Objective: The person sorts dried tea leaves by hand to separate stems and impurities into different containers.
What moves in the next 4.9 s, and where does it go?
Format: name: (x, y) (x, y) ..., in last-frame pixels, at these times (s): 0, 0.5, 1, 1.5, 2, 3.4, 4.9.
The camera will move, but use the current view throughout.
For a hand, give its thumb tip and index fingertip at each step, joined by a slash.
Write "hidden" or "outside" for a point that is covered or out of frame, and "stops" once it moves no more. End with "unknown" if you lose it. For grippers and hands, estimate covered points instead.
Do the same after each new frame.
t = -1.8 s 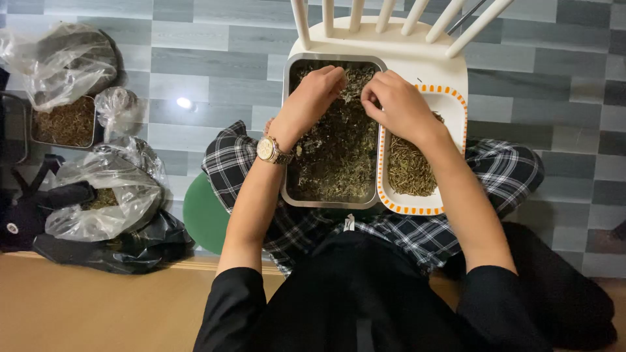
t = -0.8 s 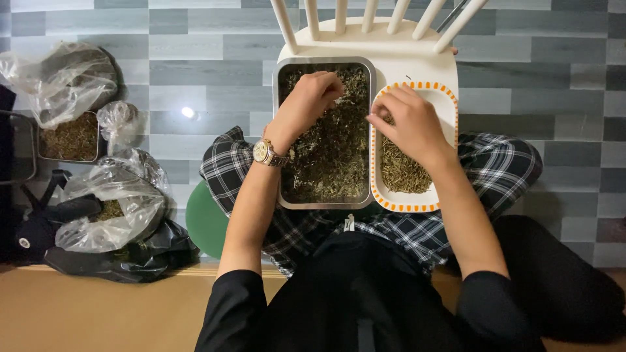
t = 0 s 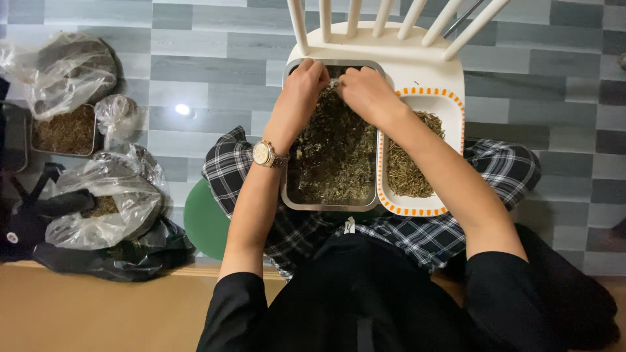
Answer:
loose dried tea leaves: (334, 139) (330, 140) (331, 139) (330, 138) (330, 138) (318, 126) (318, 130)
left hand: (324, 82)/(321, 79) (332, 85)/(326, 79) (337, 93)/(335, 86) (356, 111)/(354, 107) (358, 124)/(358, 115) (351, 165)/(353, 126) (333, 155)/(341, 144)
right hand: (349, 93)/(351, 96) (349, 104)/(349, 98) (347, 126)/(347, 119) (396, 141)/(404, 130) (366, 130)/(371, 122) (404, 167)/(412, 167) (381, 178)/(387, 176)

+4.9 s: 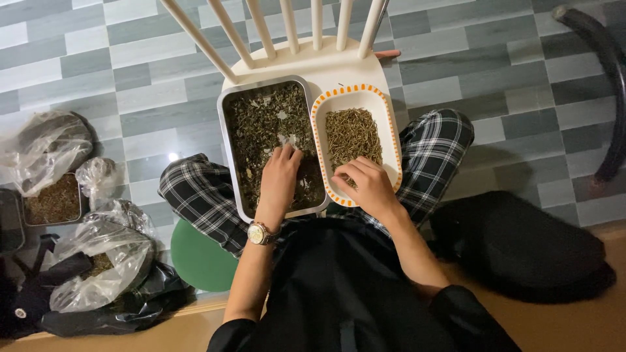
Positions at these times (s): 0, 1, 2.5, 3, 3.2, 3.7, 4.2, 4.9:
left hand: (292, 168)/(297, 156) (294, 186)/(282, 165) (287, 177)/(282, 172) (287, 176)/(283, 173) (287, 177)/(283, 173) (288, 180)/(282, 173) stops
right hand: (334, 179)/(340, 177) (331, 183)/(337, 180) (294, 148)/(287, 146) (276, 140)/(277, 134) (266, 141)/(266, 134) (267, 136)/(263, 134) (261, 138)/(262, 137) (268, 128)/(269, 126)

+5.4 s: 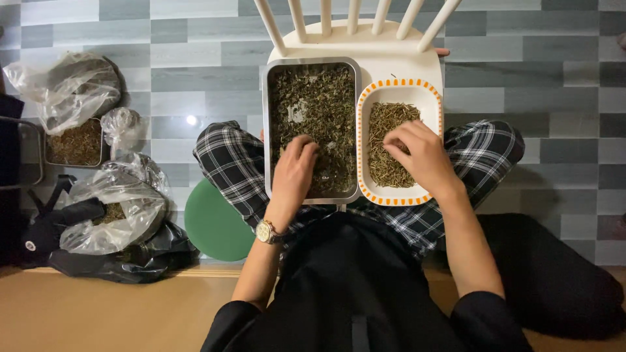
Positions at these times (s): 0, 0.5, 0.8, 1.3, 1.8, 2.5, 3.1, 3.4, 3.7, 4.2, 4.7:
left hand: (315, 157)/(314, 145) (304, 116)/(304, 107) (304, 114)/(302, 104) (328, 145)/(320, 138) (338, 170)/(343, 157) (302, 140)/(309, 120) (311, 164)/(328, 147) (298, 119)/(295, 104) (311, 109)/(310, 91) (303, 86)/(302, 78) (297, 94)/(293, 91)
right hand: (384, 149)/(389, 143) (385, 159)/(391, 156) (385, 160)/(391, 157) (355, 162)/(362, 157) (342, 169)/(348, 159) (395, 159)/(402, 155) (395, 160)/(401, 154) (392, 161)/(396, 157) stops

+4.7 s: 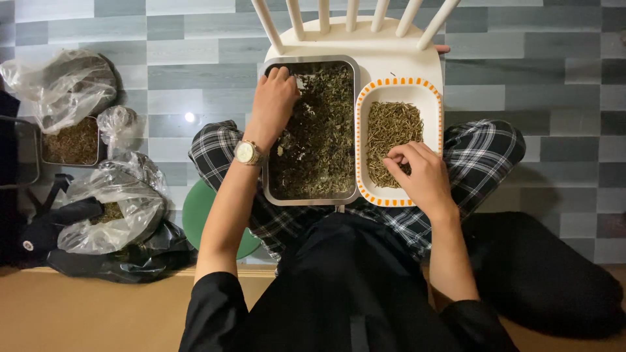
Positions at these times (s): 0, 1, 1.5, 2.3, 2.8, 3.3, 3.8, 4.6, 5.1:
left hand: (295, 94)/(291, 91) (293, 111)/(294, 105) (312, 137)/(309, 135) (405, 183)/(402, 173) (368, 170)/(369, 162) (328, 162)/(318, 128) stops
right hand: (386, 161)/(392, 157) (384, 161)/(391, 159) (376, 166)/(382, 162) (407, 157)/(414, 152) (378, 143)/(382, 138) (326, 110)/(325, 100) (315, 99)/(320, 92) (307, 108)/(308, 101) (313, 118)/(315, 111)

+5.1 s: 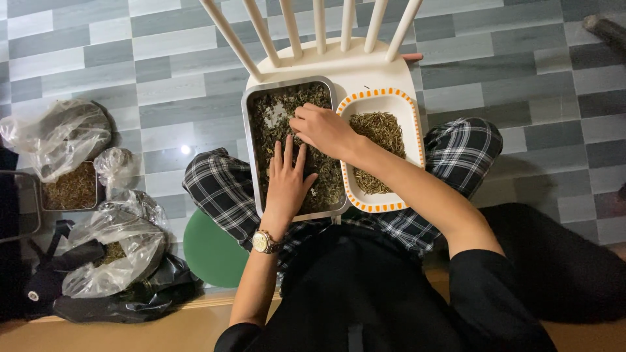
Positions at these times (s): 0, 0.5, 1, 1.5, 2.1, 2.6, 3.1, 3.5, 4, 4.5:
left hand: (316, 176)/(302, 144) (316, 176)/(302, 144) (310, 174)/(308, 147) (314, 161)/(313, 126) (290, 132)/(299, 118) (311, 169)/(309, 145) (288, 148)/(300, 132) (289, 129)/(290, 123) (302, 138)/(299, 133) (295, 157)/(300, 149)
right hand: (298, 134)/(298, 128) (301, 138)/(302, 133) (333, 150)/(342, 146) (394, 157)/(396, 150) (388, 159)/(391, 153) (385, 161)/(388, 157) (386, 166)/(390, 159) (387, 168)/(390, 161) (383, 167)/(388, 160) (348, 174)/(352, 170)

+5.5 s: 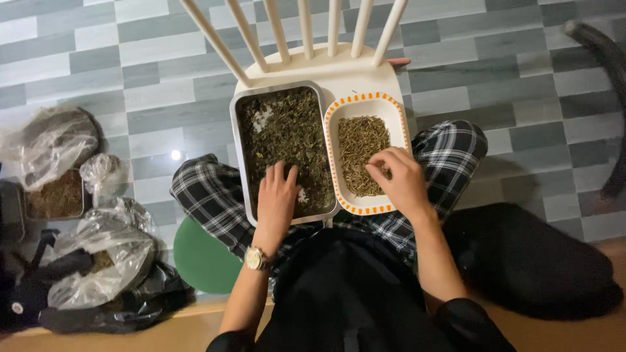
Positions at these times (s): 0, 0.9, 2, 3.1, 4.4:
left hand: (299, 191)/(291, 162) (303, 145)/(309, 139) (300, 147)/(305, 140) (298, 146)/(304, 136) (302, 192)/(300, 185)
right hand: (368, 167)/(373, 163) (376, 170)/(381, 166) (366, 172)/(372, 169) (365, 174)/(369, 171) (305, 191)/(309, 183)

